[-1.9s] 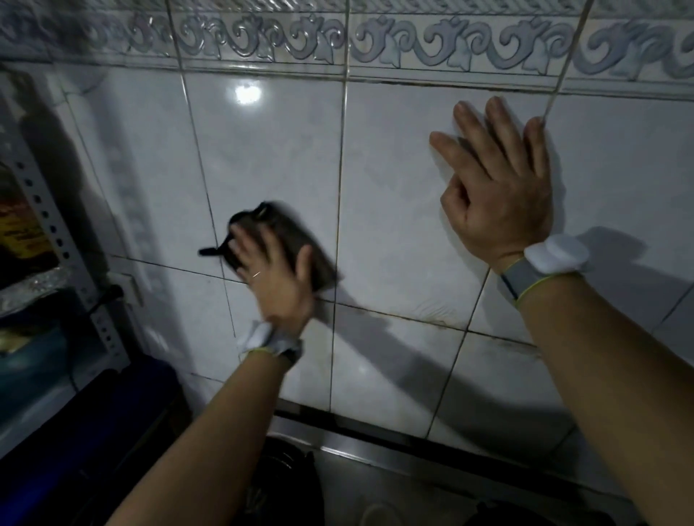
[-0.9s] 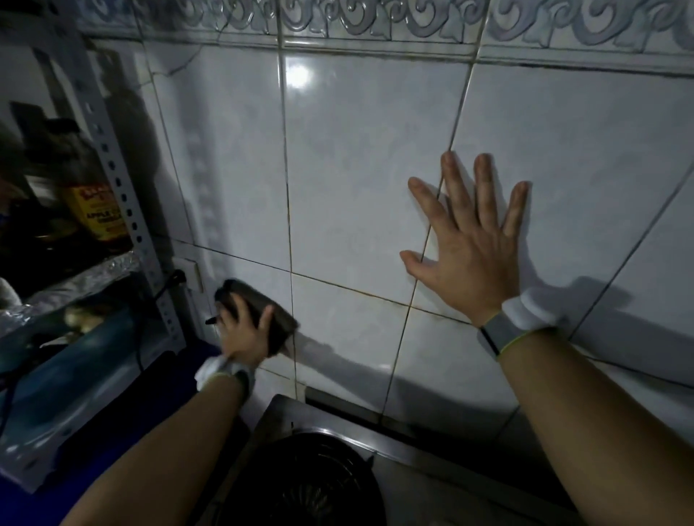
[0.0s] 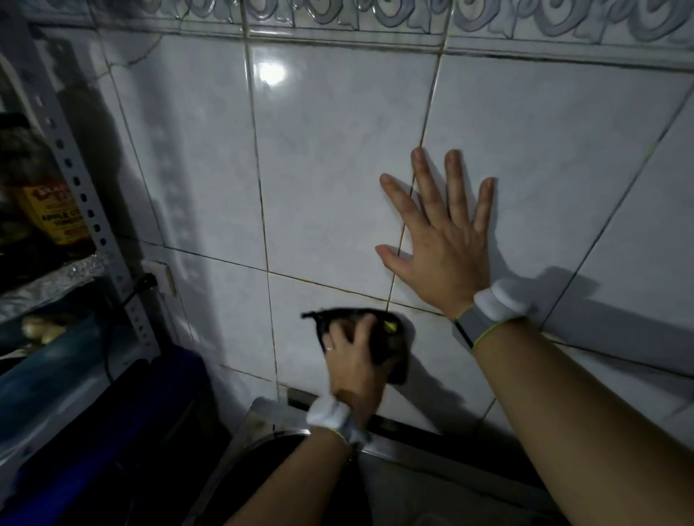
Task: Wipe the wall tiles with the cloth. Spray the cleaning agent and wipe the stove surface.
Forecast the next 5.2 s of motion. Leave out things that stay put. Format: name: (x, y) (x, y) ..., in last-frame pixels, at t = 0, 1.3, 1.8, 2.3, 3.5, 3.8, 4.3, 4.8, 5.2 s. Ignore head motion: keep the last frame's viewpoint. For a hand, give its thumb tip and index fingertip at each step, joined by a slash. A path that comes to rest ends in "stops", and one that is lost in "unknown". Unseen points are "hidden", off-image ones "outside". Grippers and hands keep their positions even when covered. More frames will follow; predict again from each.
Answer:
dark gray cleaning cloth: (367, 341) (518, 229) (488, 299) (572, 305) outside outside outside outside outside
left hand: (398, 355)/(371, 313) (558, 264)/(572, 217) (499, 326)/(517, 277) (557, 308)/(558, 242) outside/(313, 523) outside outside outside outside
right hand: (385, 244)/(393, 168) (687, 302)/(669, 275) (624, 366)/(611, 353) (601, 328)/(608, 330) outside outside outside outside outside

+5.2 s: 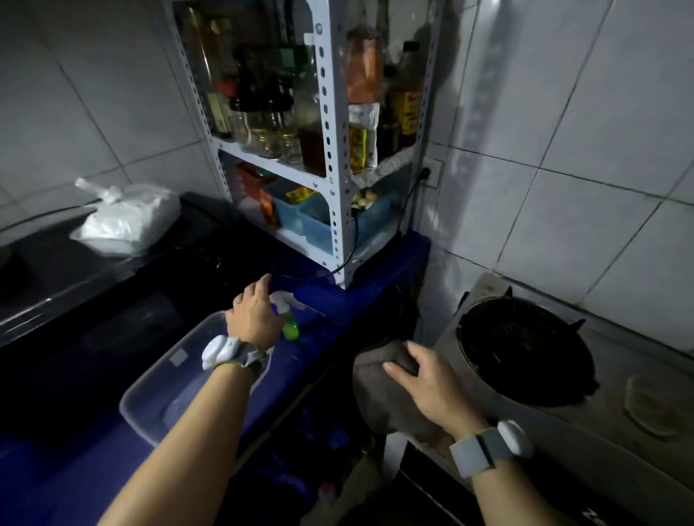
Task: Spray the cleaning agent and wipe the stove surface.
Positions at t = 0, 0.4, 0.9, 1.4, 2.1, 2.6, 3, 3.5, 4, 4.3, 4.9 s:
dark gray cleaning cloth: (388, 388) (412, 404) (472, 437) (564, 503) outside outside outside outside outside (616, 484) (396, 401)
small green spray bottle: (287, 321) (299, 315) (372, 372) (437, 414) (630, 443) outside outside outside (552, 437) (440, 365) (284, 314)
left hand: (287, 311)/(265, 275) (296, 296)/(288, 300) (387, 329)/(384, 336) (435, 342)/(456, 393) (688, 364)/(678, 428) outside unknown
right hand: (385, 362)/(394, 368) (408, 372)/(411, 371) (469, 401)/(470, 388) (562, 464)/(560, 453) outside outside outside outside outside (602, 430)/(597, 429) (390, 371)/(397, 372)

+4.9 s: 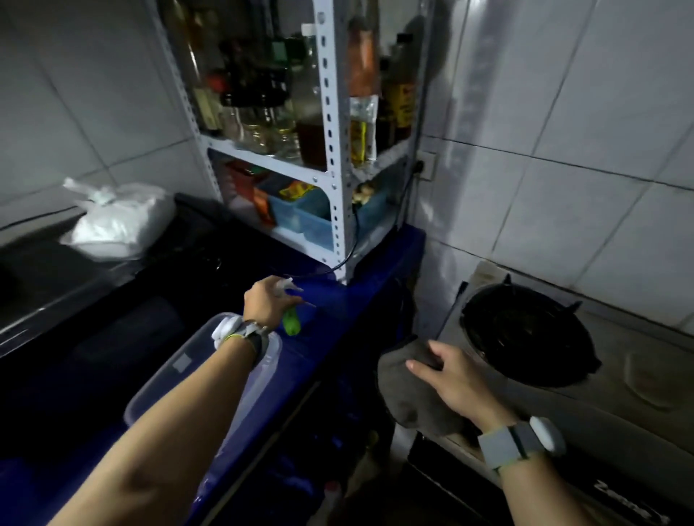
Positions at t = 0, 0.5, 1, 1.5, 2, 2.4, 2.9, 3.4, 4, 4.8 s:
dark gray cleaning cloth: (414, 390) (403, 382) (446, 393) (462, 362) (456, 347) (463, 373) (471, 378) (477, 377) (483, 382) (527, 343)
small green spray bottle: (290, 312) (285, 321) (276, 321) stops
left hand: (306, 301)/(300, 294) (301, 302)/(286, 281) (437, 370)/(436, 367) (453, 342)/(456, 326) (468, 351)/(460, 337) (483, 384)/(477, 366) (493, 389)/(482, 363) (507, 385)/(486, 357) (513, 386)/(494, 354) (479, 323)/(481, 319)
right hand: (407, 361)/(412, 362) (394, 355)/(405, 360) (453, 362)/(451, 369) (521, 382)/(520, 369) (537, 414)/(537, 388) (547, 427)/(537, 397) (554, 429)/(538, 402) (557, 428)/(538, 398) (554, 426)/(536, 393) (562, 316)/(559, 314)

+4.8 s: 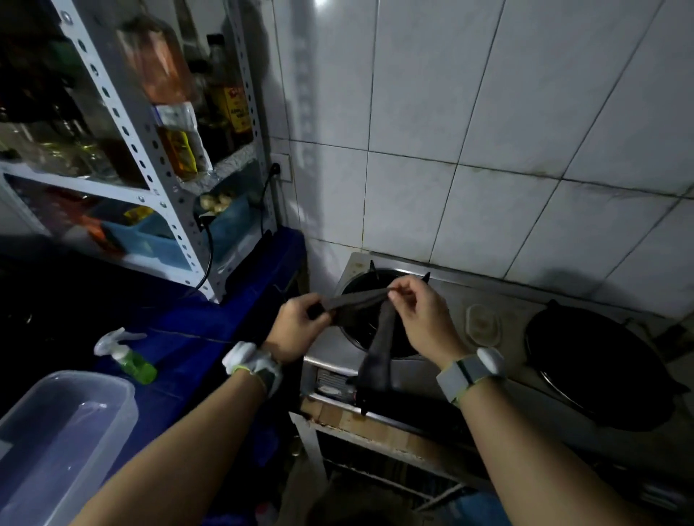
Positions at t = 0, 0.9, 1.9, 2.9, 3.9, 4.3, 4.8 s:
dark gray cleaning cloth: (371, 325) (463, 316) (455, 379) (451, 376) (415, 373) (380, 375) (325, 341)
left hand: (330, 317)/(333, 313) (450, 255)/(449, 244) (440, 332)/(438, 321) (475, 396)/(470, 365) (437, 388)/(431, 368) (398, 387)/(397, 372) (342, 345)/(335, 326)
right hand: (392, 295)/(390, 294) (505, 258)/(502, 262) (488, 366)/(493, 360) (520, 382)/(512, 366) (471, 378)/(471, 359) (434, 373)/(438, 361) (431, 383)/(434, 365)

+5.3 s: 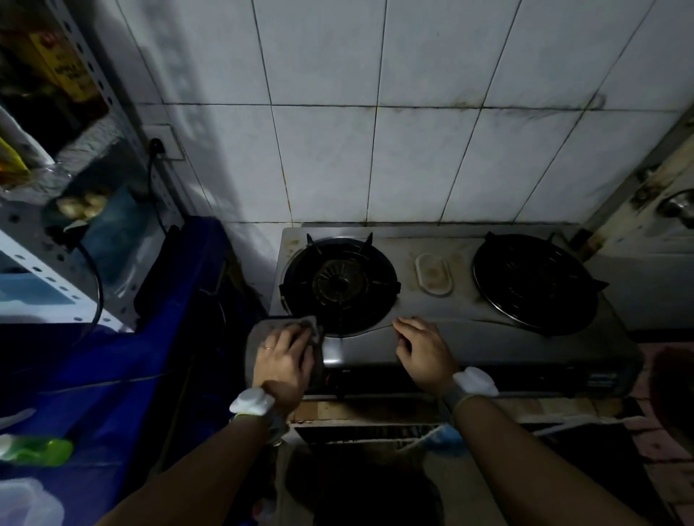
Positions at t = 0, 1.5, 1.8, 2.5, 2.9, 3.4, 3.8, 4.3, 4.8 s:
dark gray cleaning cloth: (282, 349) (442, 324) (457, 307) (430, 270) (419, 258) (417, 250) (412, 248) (384, 228) (419, 254)
left hand: (308, 349)/(306, 336) (479, 348)/(471, 313) (490, 311)/(480, 296) (405, 301)/(402, 308) (404, 303)/(401, 312) (408, 304)/(405, 314) (429, 311)/(412, 305) stops
right hand: (401, 343)/(397, 328) (487, 315)/(472, 297) (488, 307)/(477, 287) (409, 287)/(408, 260) (404, 273)/(399, 246) (401, 269)/(395, 240) (398, 266)/(389, 242) (377, 238)/(368, 220) (417, 266)/(394, 250)

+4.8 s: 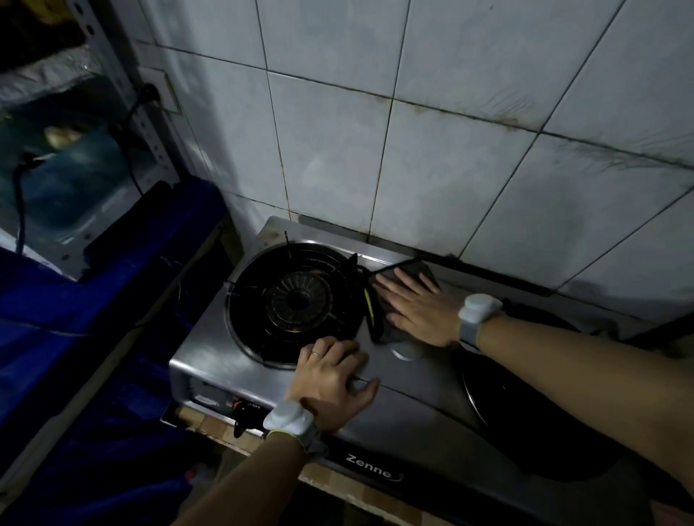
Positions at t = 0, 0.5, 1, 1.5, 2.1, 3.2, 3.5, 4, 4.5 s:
dark gray cleaning cloth: (401, 297) (399, 287) (424, 309) (441, 289) (418, 391) (392, 367) (411, 296) (351, 243) (413, 260)
left hand: (379, 378)/(368, 357) (372, 374)/(357, 357) (358, 373)/(347, 376) (359, 376)/(348, 379) (350, 368)/(341, 374) (341, 360)/(339, 361) (353, 372)/(342, 368) (363, 376)/(346, 368) (362, 374)/(347, 369)
right hand: (389, 312)/(376, 281) (373, 301)/(381, 270) (399, 307)/(425, 287) (413, 288)/(431, 264) (398, 411)/(406, 377) (356, 386)/(366, 350) (390, 305)/(397, 275) (350, 246)/(346, 229) (407, 269)/(405, 247)

